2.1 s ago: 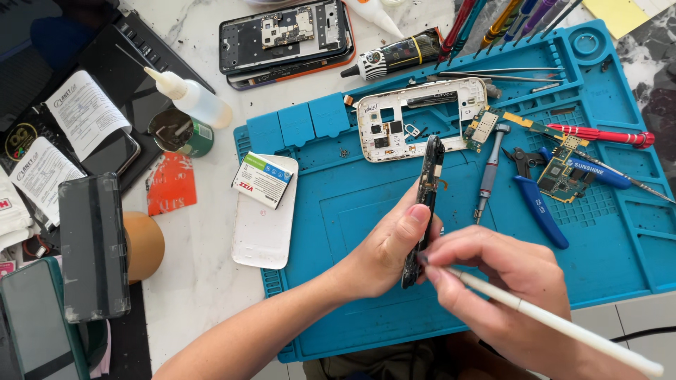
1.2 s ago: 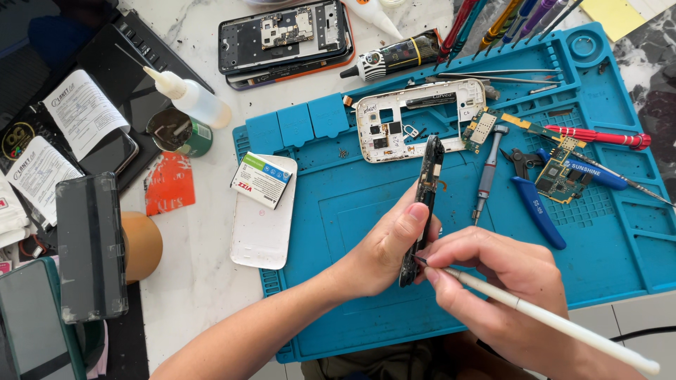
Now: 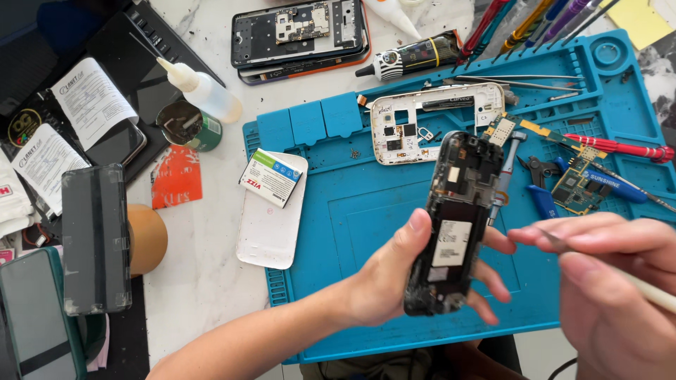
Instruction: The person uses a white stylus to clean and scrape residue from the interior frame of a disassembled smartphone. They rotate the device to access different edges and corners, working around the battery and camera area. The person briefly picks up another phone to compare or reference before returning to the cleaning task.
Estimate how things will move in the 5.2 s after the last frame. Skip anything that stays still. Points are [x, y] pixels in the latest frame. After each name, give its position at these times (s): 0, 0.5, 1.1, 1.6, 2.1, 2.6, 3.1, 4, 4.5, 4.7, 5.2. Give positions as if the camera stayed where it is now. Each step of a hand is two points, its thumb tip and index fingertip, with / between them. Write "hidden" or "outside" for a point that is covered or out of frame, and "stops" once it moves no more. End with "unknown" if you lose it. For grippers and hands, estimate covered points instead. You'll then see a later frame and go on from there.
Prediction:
black disassembled phone frame: [454, 224] [430, 195] [412, 213] [402, 154] [481, 113] [483, 125] [482, 110] [470, 207] [425, 184] [429, 223] [403, 261]
white stylus scraping tool: [628, 281] [606, 265] [563, 216] [534, 135] [654, 91] [661, 96] [648, 85] [599, 154] [609, 129] [589, 151] [536, 170]
left hand: [421, 214]/[509, 247] [439, 202]/[475, 192] [425, 228]/[432, 193] [381, 239]/[409, 163] [273, 289]/[355, 248] [349, 334]/[332, 301] outside [393, 195]/[365, 163] [392, 215]/[403, 192] [401, 243]/[431, 194] [420, 239]/[437, 215]
right hand: [579, 267]/[580, 243] [517, 230]/[509, 226] [483, 197]/[470, 188] [441, 149]/[432, 123] [533, 90]/[510, 68] [533, 98]/[503, 82] [530, 78]/[502, 65] [494, 170]/[471, 169] [508, 153]/[478, 96] [482, 177]/[470, 130] [554, 180]/[491, 77]

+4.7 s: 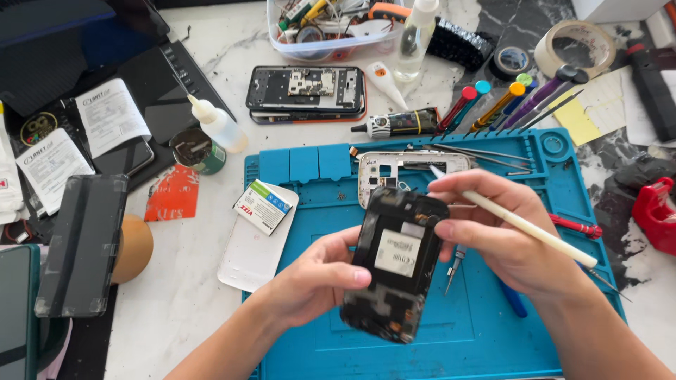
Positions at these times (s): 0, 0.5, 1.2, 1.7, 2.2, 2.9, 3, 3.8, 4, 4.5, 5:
black disassembled phone frame: [394, 264] [368, 295] [362, 298] [370, 305] stops
white stylus scraping tool: [518, 222] [476, 231] [428, 249] [446, 268] stops
left hand: [368, 278]/[399, 240] [384, 276]/[402, 259] [375, 267]/[389, 271] [387, 275]/[398, 267] [388, 272]/[395, 262] [387, 271]/[392, 260] [388, 273]/[394, 262] [386, 271]/[389, 260] stops
right hand: [439, 231]/[433, 192] [490, 241]/[448, 156] [437, 261]/[427, 254] [419, 271]/[413, 270] [416, 267]/[412, 265] [415, 263]/[412, 263] [416, 265]/[412, 263] [416, 261]/[413, 264] [415, 266]/[413, 264] [417, 259]/[414, 262] [418, 261]/[413, 265]

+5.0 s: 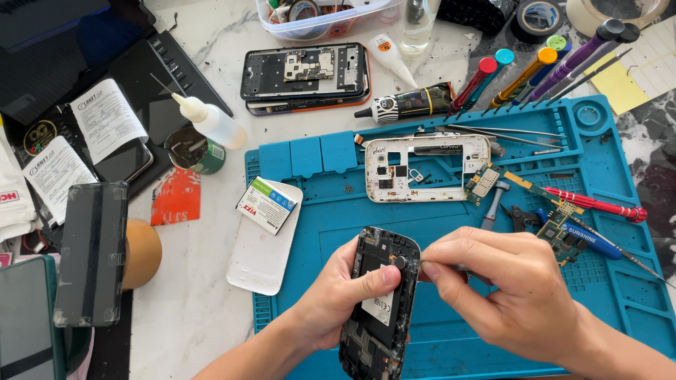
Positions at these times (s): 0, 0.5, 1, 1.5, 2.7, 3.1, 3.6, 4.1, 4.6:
black disassembled phone frame: [379, 303] [380, 306] [380, 303] [381, 305] [371, 311] [368, 314] [370, 318] [378, 321] [377, 325]
white stylus scraping tool: [462, 269] [462, 268] [462, 268] hidden [487, 289] [544, 291] [520, 286] [525, 315] [521, 300]
left hand: [397, 272]/[401, 256] [401, 274]/[402, 263] [399, 273]/[404, 259] [400, 275]/[403, 264] [387, 279]/[395, 239] [386, 287]/[388, 244] [383, 295]/[392, 256] [392, 295]/[391, 263] [390, 275]/[390, 247]
right hand: [432, 265]/[427, 269] [429, 280]/[427, 283] [432, 266]/[426, 267] [429, 271]/[429, 265] [465, 258]/[439, 269] [477, 299]/[448, 250] [420, 288]/[420, 286] [414, 298]/[428, 294] [407, 275]/[418, 279]

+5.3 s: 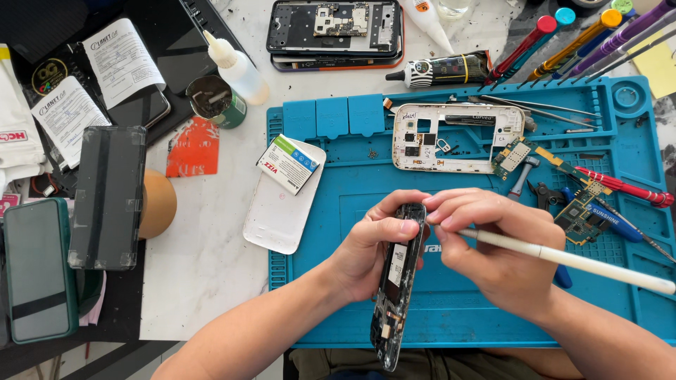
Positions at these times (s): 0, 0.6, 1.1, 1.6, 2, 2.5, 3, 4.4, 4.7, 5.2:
white stylus scraping tool: [555, 255] [554, 269] [546, 266] [548, 268] [549, 270] [552, 275] [549, 277] [553, 273] [552, 257] [547, 258]
left hand: [415, 227]/[424, 198] [414, 232]/[425, 208] [412, 228]/[421, 207] [412, 235]/[422, 210] [411, 233]/[420, 209] [411, 237]/[422, 212] [410, 238]/[420, 213] [409, 234]/[417, 212] [410, 228]/[418, 205] [409, 226]/[416, 204]
right hand: [431, 225]/[445, 227] [435, 235]/[447, 236] [432, 233]/[441, 235] [434, 232]/[443, 236] [433, 235]/[441, 237] [434, 241]/[443, 243] [430, 246]/[441, 248] [430, 240]/[440, 239] [433, 224]/[442, 227] [433, 224]/[440, 228]

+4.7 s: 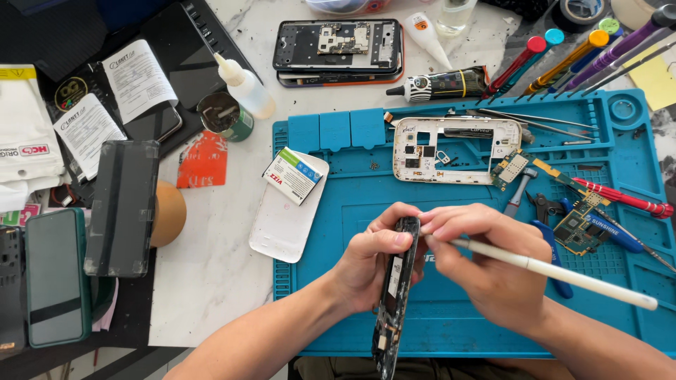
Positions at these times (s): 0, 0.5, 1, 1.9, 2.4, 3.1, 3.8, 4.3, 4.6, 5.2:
black disassembled phone frame: [395, 296] [394, 294] [392, 293] [374, 291] [390, 267] [449, 206] [526, 166] [478, 218] [444, 229] [434, 260]
white stylus scraping tool: [543, 268] [538, 269] [536, 266] [482, 279] [477, 272] [528, 238] [668, 193] [610, 211] [577, 212] outside
left hand: [409, 239]/[416, 216] [407, 237]/[415, 215] [405, 237]/[412, 219] [374, 234]/[381, 225] [378, 183]/[388, 217] [324, 182]/[348, 219] [379, 201]/[382, 202] [354, 238]/[352, 240] [428, 250]/[441, 203] [437, 270]/[445, 228]
right hand: [430, 235]/[437, 239] [429, 236]/[436, 239] [428, 238]/[435, 239] [426, 229]/[422, 238] [430, 226]/[420, 226] [463, 194]/[462, 194] [554, 146]/[551, 137] [501, 201]/[493, 196] [472, 222]/[452, 199] [674, 172]/[608, 141]

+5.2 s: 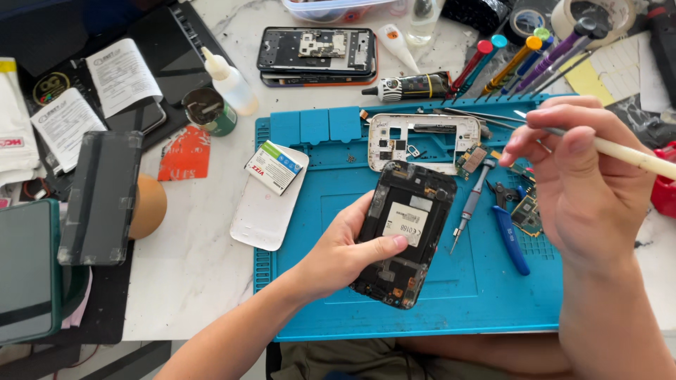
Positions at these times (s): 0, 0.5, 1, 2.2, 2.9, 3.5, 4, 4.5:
black disassembled phone frame: [402, 234] [403, 259] [390, 271] [385, 268] stops
white stylus scraping tool: [607, 147] [570, 160] [548, 220] [538, 227] [533, 233] stops
left hand: [405, 241]/[412, 207] [415, 253]/[427, 233] [404, 239]/[421, 231] [403, 240]/[424, 218] [405, 238]/[426, 223] [405, 239]/[425, 224] stops
right hand: [578, 137]/[535, 119] [484, 181]/[479, 173] [465, 241]/[474, 228] [452, 229]/[454, 227] [445, 230]/[451, 230] stops

